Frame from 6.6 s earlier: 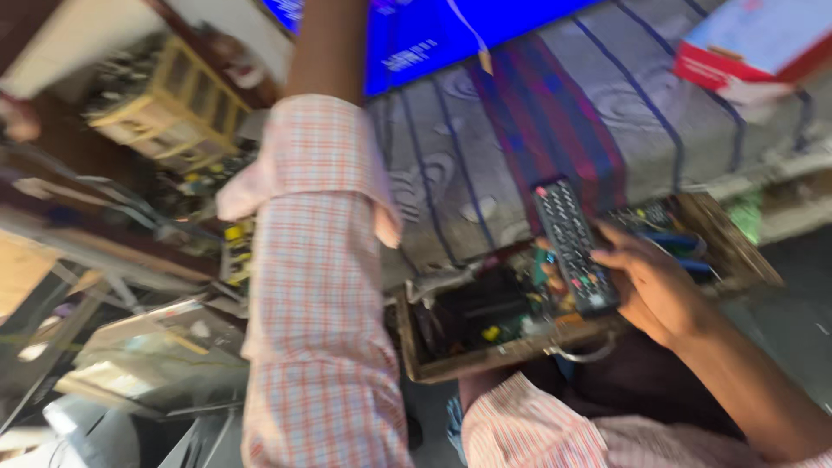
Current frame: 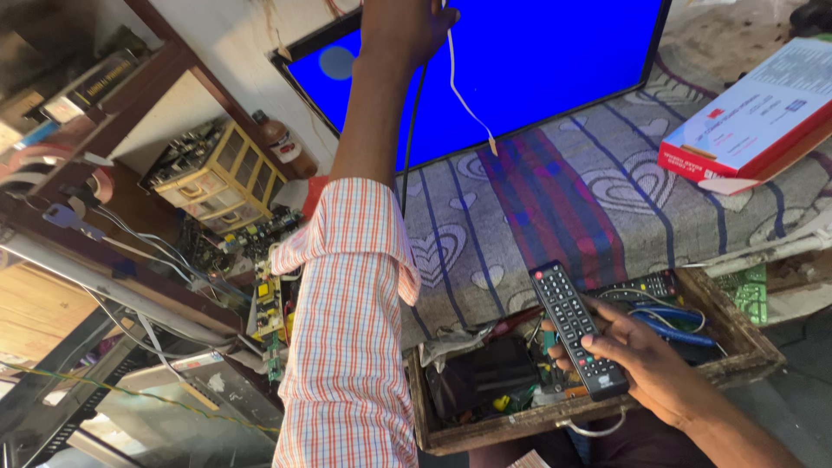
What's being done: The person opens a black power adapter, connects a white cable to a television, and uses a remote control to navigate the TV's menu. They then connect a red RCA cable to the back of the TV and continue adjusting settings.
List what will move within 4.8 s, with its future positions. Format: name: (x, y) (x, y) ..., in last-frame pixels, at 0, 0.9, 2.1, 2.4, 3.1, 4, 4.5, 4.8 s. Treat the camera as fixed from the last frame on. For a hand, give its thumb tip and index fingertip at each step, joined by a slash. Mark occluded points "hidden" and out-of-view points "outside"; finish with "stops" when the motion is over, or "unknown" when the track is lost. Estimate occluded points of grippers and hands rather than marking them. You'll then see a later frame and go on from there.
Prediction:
black flat-screen television: (501, 58) (496, 53) (498, 46) (501, 47) (501, 38) (499, 48) stops
left hand: (456, 16)/(432, 12) (457, 18)/outside (454, 45)/(444, 37) (456, 49)/(443, 43) (448, 63)/(446, 56) (461, 56)/(453, 62) (461, 56)/(452, 53) (462, 54)/(454, 54)
right hand: (578, 343)/(554, 307) (586, 345)/(563, 307) (579, 349)/(563, 324) (578, 349)/(564, 321) (587, 343)/(570, 306) (587, 344)/(568, 315) stops

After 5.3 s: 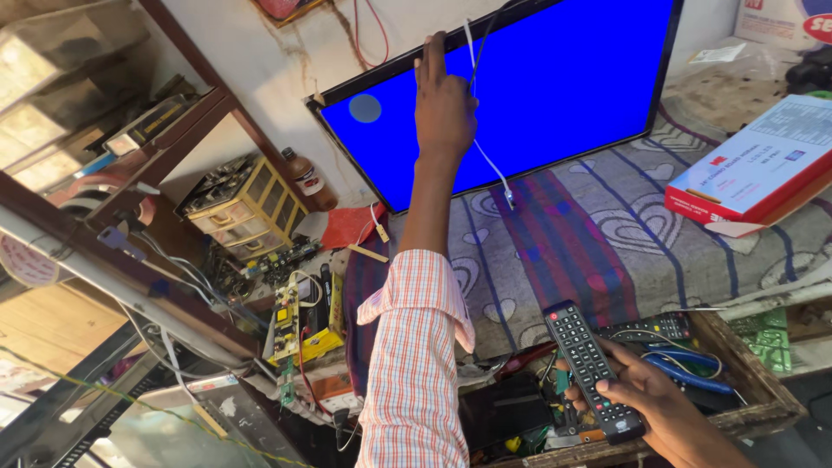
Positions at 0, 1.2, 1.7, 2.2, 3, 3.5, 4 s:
black remote control: (591, 372) (589, 370) (589, 368) (701, 314) (808, 234) (831, 178) hidden
black flat-screen television: (504, 97) hidden (494, 117) (497, 108) (492, 119) (508, 102) (493, 118)
red and white cardboard box: (757, 162) (757, 162) (757, 162) (757, 162) (745, 159) (743, 146) (664, 144)
right hand: (598, 382)/(575, 348) (593, 390)/(567, 348) (598, 385)/(574, 342) (664, 338)/(667, 307) (766, 187)/(771, 201) (766, 188)/(779, 186) unknown

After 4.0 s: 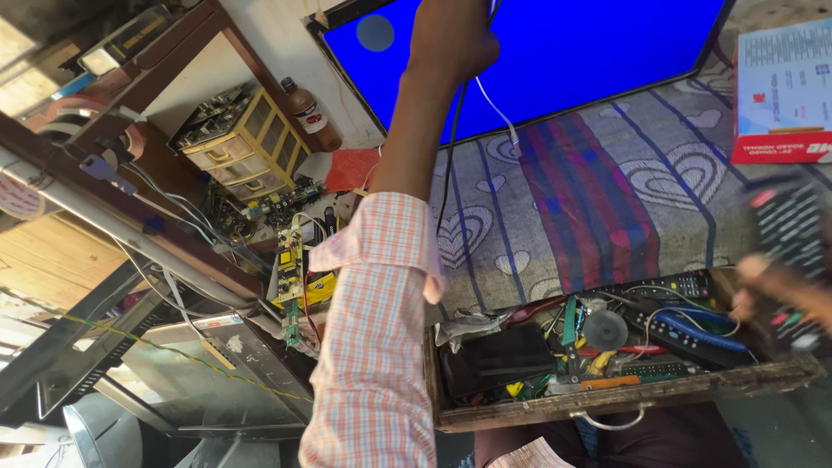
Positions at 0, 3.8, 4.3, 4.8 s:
black flat-screen television: (526, 52) (532, 67) (526, 75) (520, 100)
left hand: (480, 30)/(482, 12) (489, 58)/(487, 49) (486, 104)/(476, 102) (505, 189)/(487, 193)

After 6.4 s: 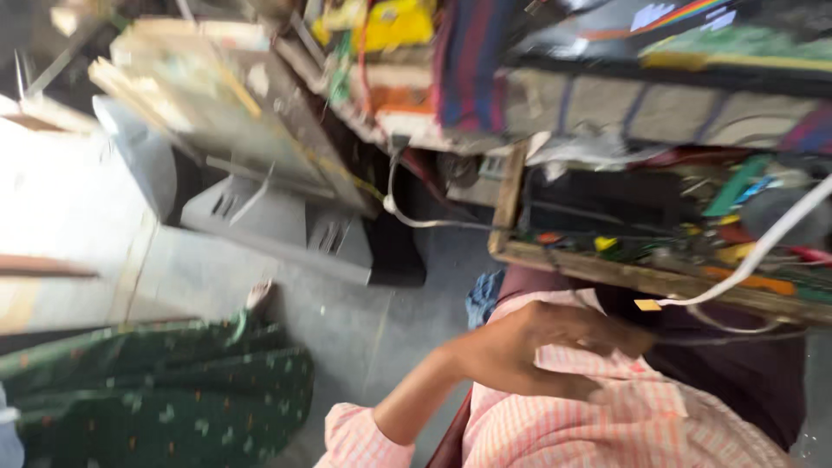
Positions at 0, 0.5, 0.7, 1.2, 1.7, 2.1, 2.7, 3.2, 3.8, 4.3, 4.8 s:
black remote control: hidden hidden hidden (581, 374) (492, 383) (568, 393) (678, 423) (733, 233) hidden hidden (826, 296)
RCA cable with red and yellow plugs: hidden (438, 237) (442, 251) (387, 324) (425, 353) (454, 361) (427, 336) (400, 335) (626, 239) (680, 214) (704, 129)
left hand: (588, 390)/(617, 347) (459, 243)/(458, 245) (467, 248)/(465, 251) (389, 318)/(410, 316) (436, 399)/(431, 346) (453, 348)/(454, 333) (419, 324)/(423, 318) (433, 326)/(441, 346) (647, 258)/(643, 301) (690, 246)/(666, 298) (643, 33)/(644, 23)

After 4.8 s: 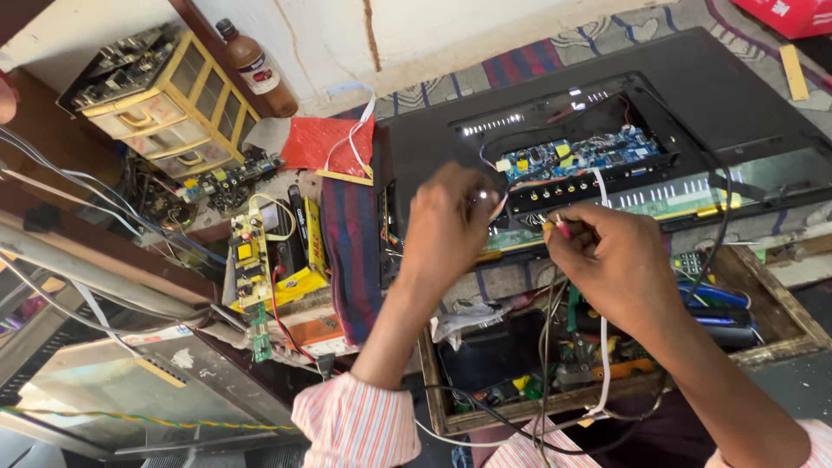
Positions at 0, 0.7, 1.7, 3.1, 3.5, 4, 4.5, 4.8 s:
RCA cable with red and yellow plugs: (559, 241) (561, 234) (547, 217) (547, 218) (548, 217) (545, 213) stops
left hand: (487, 196)/(485, 190) (482, 133)/(494, 143) (483, 107)/(494, 131) (484, 106)/(494, 148) (486, 107)/(497, 148) (485, 105)/(493, 143) (484, 106)/(491, 149) (490, 102)/(492, 139)
right hand: (548, 235)/(552, 220) (552, 234)/(560, 223) (540, 215)/(549, 207) (560, 225)/(563, 218) (559, 213)/(579, 201) (559, 211)/(574, 199) (556, 209)/(569, 201) (564, 218)/(581, 204)

